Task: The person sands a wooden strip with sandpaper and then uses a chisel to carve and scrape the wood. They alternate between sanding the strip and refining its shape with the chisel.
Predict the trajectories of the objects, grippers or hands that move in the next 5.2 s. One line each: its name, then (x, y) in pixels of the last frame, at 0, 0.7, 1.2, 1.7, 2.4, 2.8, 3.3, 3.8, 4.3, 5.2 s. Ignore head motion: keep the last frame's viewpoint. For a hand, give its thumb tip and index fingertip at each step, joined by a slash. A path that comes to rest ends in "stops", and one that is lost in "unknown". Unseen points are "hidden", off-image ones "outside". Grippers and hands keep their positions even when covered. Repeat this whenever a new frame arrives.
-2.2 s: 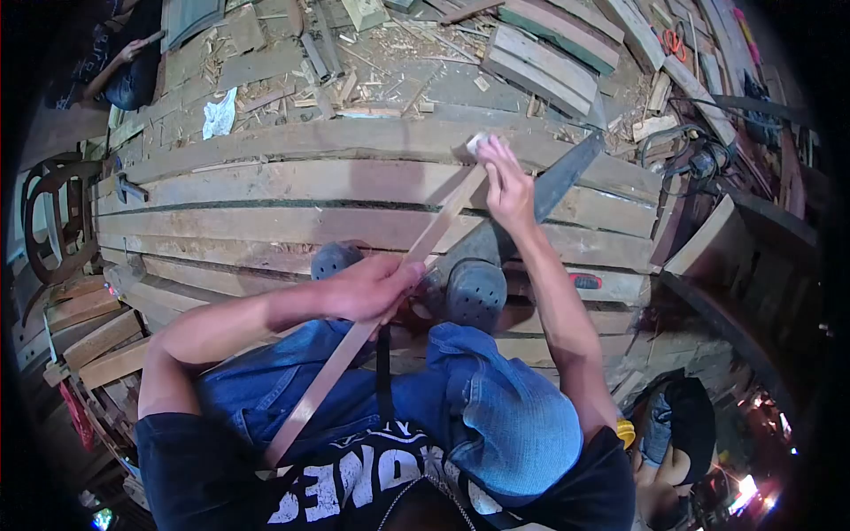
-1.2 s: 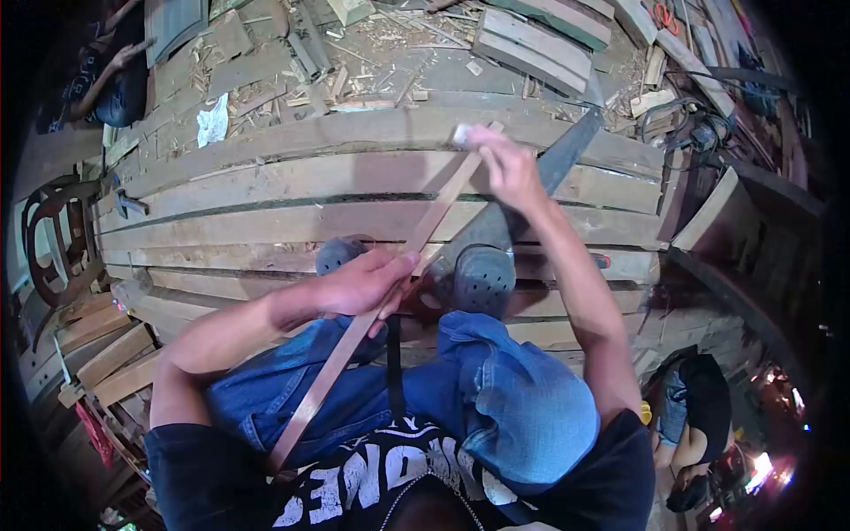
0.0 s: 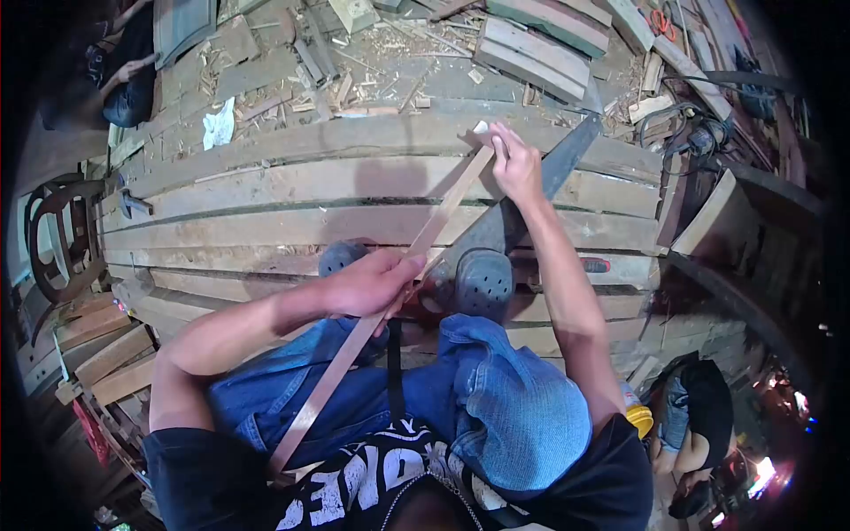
long wooden strip: (398, 275) (327, 191) (361, 215) (371, 235) (362, 248) (366, 256) (360, 267) (361, 261) (369, 253) (366, 247)
folded sandpaper: (485, 133) (555, 190) (506, 217) (538, 232) (520, 232) (522, 197) (460, 171) (449, 178) (479, 152) (460, 149)
left hand: (424, 255)/(406, 295) (381, 162)/(349, 209) (334, 265)/(351, 250) (358, 267)/(332, 251) (360, 271)/(336, 247) (379, 247)/(369, 253) (388, 243)/(376, 267) (389, 241)/(379, 265) (388, 239)/(381, 263) (383, 233)/(375, 245)
right hand: (497, 139)/(493, 126) (576, 176)/(586, 152) (500, 206)/(488, 143) (534, 220)/(541, 159) (517, 221)/(509, 157) (534, 195)/(535, 175) (449, 206)/(439, 178) (444, 211)/(429, 192) (482, 170)/(472, 159) (449, 177)/(441, 159)

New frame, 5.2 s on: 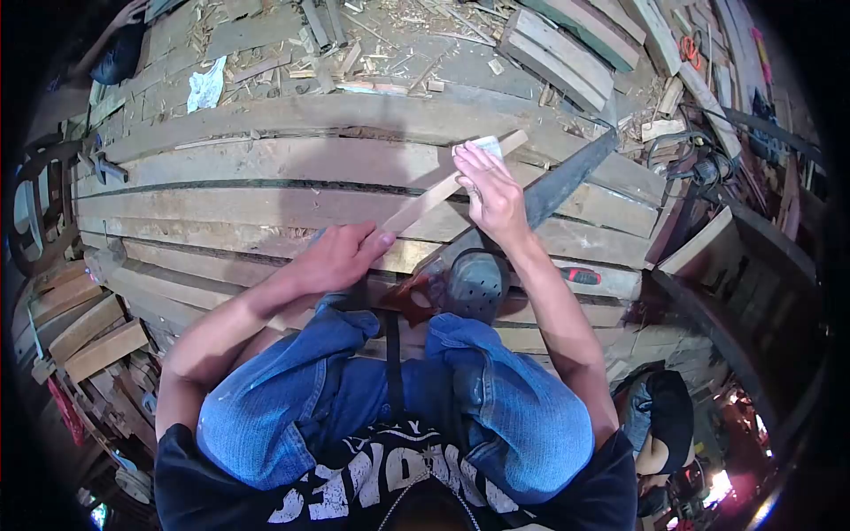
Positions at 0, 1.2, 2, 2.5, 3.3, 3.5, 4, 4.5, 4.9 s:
folded sandpaper: (482, 151) (510, 142) (509, 138) (503, 148) (501, 154) (473, 187) (498, 154) (508, 156) (465, 190)
left hand: (390, 235)/(377, 243) (389, 235)/(373, 247) (392, 242)/(373, 264) (394, 240)/(378, 255) (394, 241)/(378, 258) (395, 240)/(380, 257) (394, 240)/(383, 257) (396, 245)/(377, 267) (396, 244)/(376, 265)
right hand: (465, 179)/(462, 160) (495, 171)/(494, 138) (516, 149)/(508, 128) (506, 164)/(502, 143) (510, 184)/(498, 144) (483, 201)/(473, 173) (499, 174)/(490, 146) (507, 177)/(496, 150) (473, 212)/(463, 182)

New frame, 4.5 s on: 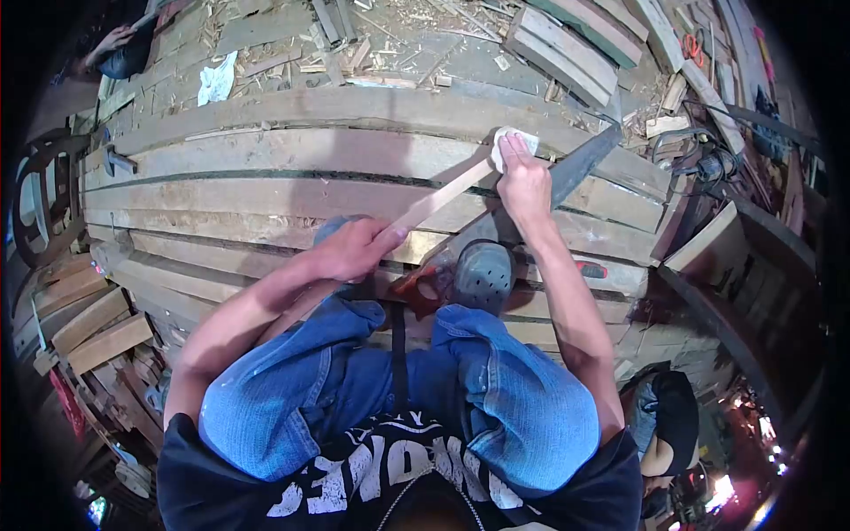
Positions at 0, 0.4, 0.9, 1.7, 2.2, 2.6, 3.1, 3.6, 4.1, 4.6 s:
long wooden strip: (379, 239) (379, 240) (376, 244) (380, 242) (382, 242) (384, 247) (384, 247) (377, 206) (336, 187) (349, 195)
folded sandpaper: (514, 146) (473, 178) (453, 194) (492, 160) (504, 155) (525, 153) (533, 157) (581, 170) (483, 162) (482, 166)
left hand: (404, 229)/(384, 252) (404, 229)/(383, 251) (404, 230)/(383, 251) (406, 228)/(388, 250) (406, 231)/(387, 252) (404, 239)/(385, 261) (404, 241)/(384, 260) (326, 248)/(311, 242) (275, 239)/(265, 237) (286, 248)/(278, 247)
right hand: (513, 167)/(502, 140) (480, 200)/(470, 170) (465, 221)/(443, 194) (497, 185)/(475, 159) (502, 181)/(481, 157) (522, 172)/(509, 145) (526, 182)/(514, 151) (576, 194)/(572, 164) (483, 192)/(479, 158) (472, 195)/(481, 161)

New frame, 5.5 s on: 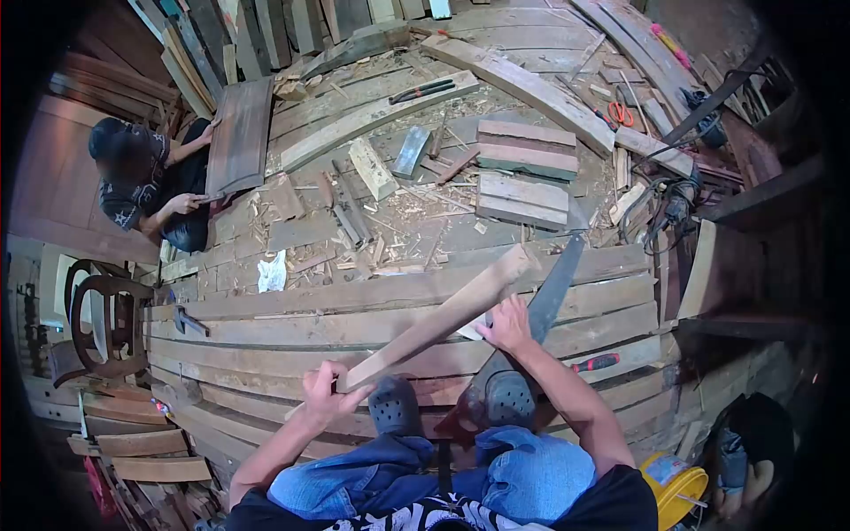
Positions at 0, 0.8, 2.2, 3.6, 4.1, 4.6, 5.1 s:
long wooden strip: (392, 353) (401, 350) (382, 351) (396, 365) (396, 372) (402, 380) (376, 375)
folded sandpaper: (478, 325) (528, 284) (524, 286) (490, 312) (503, 300) (478, 312) (448, 334)
left hand: (369, 384)/(346, 374) (379, 383)/(361, 370) (397, 352)/(396, 340) (391, 365)/(401, 389) (384, 358)/(400, 399) (383, 365)/(400, 406) (391, 366)/(416, 344)
right hand: (479, 326)/(492, 302) (531, 257)/(538, 248) (505, 257)/(500, 246) (482, 286)/(480, 262) (495, 273)/(492, 254) (454, 297)/(448, 299) (421, 330)/(417, 324)

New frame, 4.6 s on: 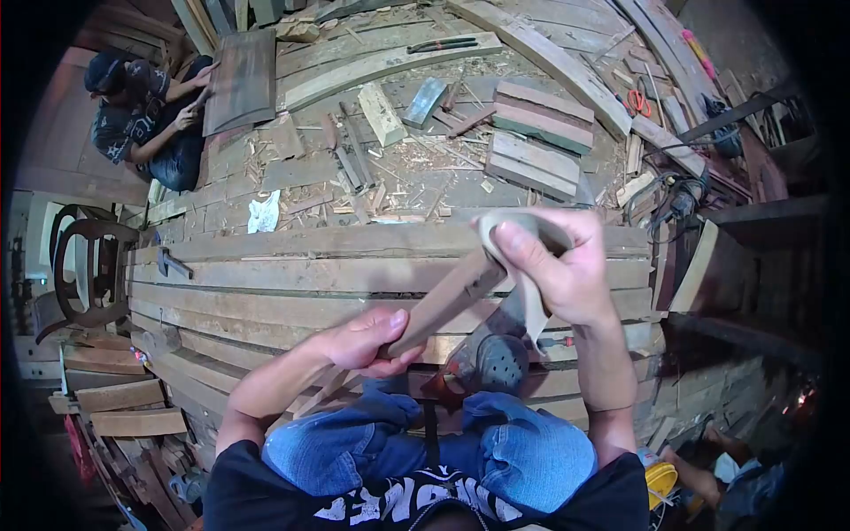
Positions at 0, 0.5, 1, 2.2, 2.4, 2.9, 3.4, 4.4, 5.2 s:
long wooden strip: (413, 328) (395, 316) (348, 266) (411, 167) (419, 165) (372, 131) (298, 136) (308, 90) (330, 77)
folded sandpaper: (521, 252) (493, 271) (668, 316) (542, 267) (547, 266) (524, 174) (358, 243) (335, 140) (352, 114)
left hand: (396, 308)/(406, 358) (419, 304)/(441, 285) (469, 340)/(345, 275) (489, 200)/(465, 193) (496, 198)/(473, 192) (489, 157)/(452, 136) (399, 153)/(349, 173) (384, 102)/(355, 104) (394, 69)/(365, 84)
right hand: (499, 231)/(486, 235) (464, 263)/(455, 258) (651, 292)/(627, 294) (545, 213)/(541, 258) (561, 212)/(552, 257) (516, 62)/(493, 102) (334, 187)/(379, 220) (327, 86)/(351, 115) (346, 58)/(364, 83)

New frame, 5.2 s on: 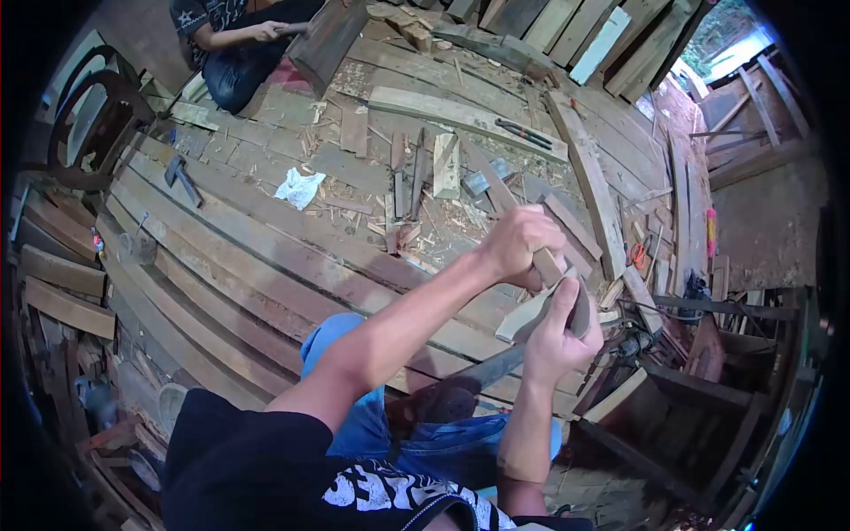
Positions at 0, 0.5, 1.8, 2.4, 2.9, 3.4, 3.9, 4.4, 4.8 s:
long wooden strip: (518, 223) (518, 220) (503, 224) (501, 222) (500, 218) (495, 209) (498, 215) (497, 213) (506, 220)
folded sandpaper: (547, 305) (548, 308) (528, 317) (519, 312) (515, 311) (508, 303) (520, 297) (522, 294) (518, 303)
right hand: (569, 281)/(556, 283) (572, 284)/(558, 288) (547, 293)/(534, 306) (545, 289)/(535, 298) (538, 288)/(529, 291) (529, 283)/(524, 287) (535, 275)/(529, 271) (541, 273)/(537, 265) (535, 282)/(530, 286)

